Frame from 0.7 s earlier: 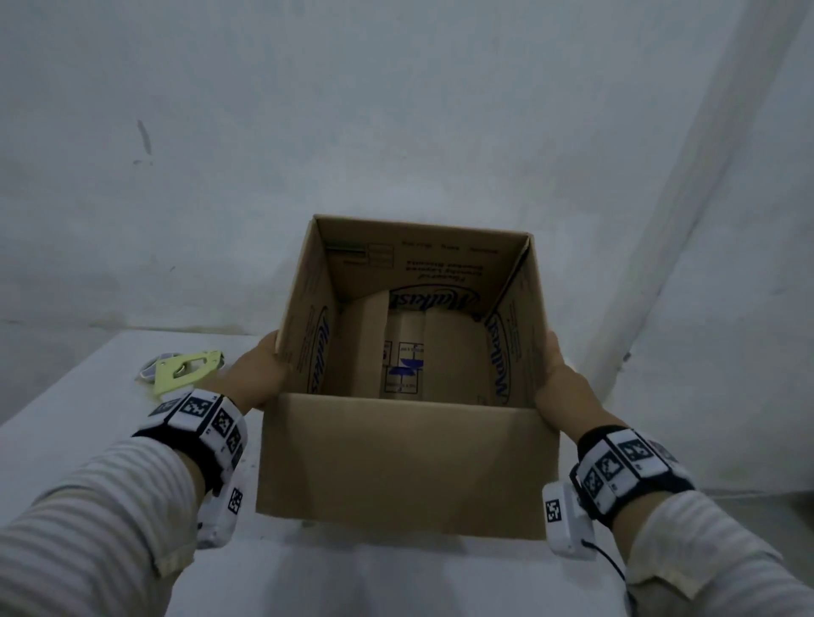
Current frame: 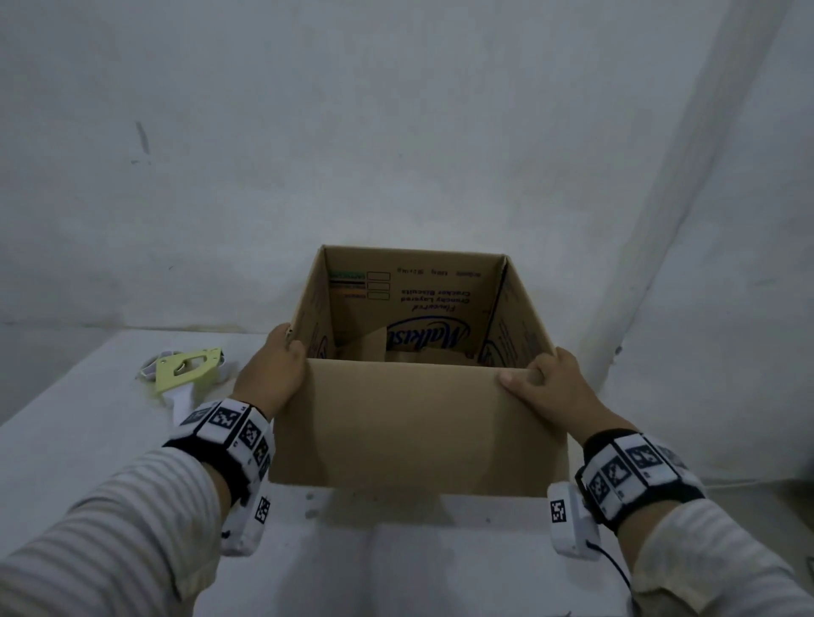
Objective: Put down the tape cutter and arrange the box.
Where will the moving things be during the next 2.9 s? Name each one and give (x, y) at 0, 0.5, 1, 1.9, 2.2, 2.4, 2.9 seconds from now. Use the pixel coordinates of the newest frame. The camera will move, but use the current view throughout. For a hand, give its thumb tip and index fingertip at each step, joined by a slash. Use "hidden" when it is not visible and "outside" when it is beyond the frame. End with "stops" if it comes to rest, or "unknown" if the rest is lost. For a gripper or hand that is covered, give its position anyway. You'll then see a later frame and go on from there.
open brown cardboard box: (418, 371) (451, 373) (463, 358) (459, 331) stops
left hand: (297, 339)/(292, 324) (335, 339)/(326, 338) (348, 327)/(345, 323) (354, 303)/(352, 303) (355, 298)/(350, 295) (355, 298)/(349, 294) (367, 295)/(332, 289)
right hand: (500, 376)/(521, 377) (531, 365)/(556, 370) (541, 353)/(560, 351) (529, 325)/(547, 326) (525, 319)/(542, 319) (525, 319)/(543, 319) (532, 320)/(545, 304)

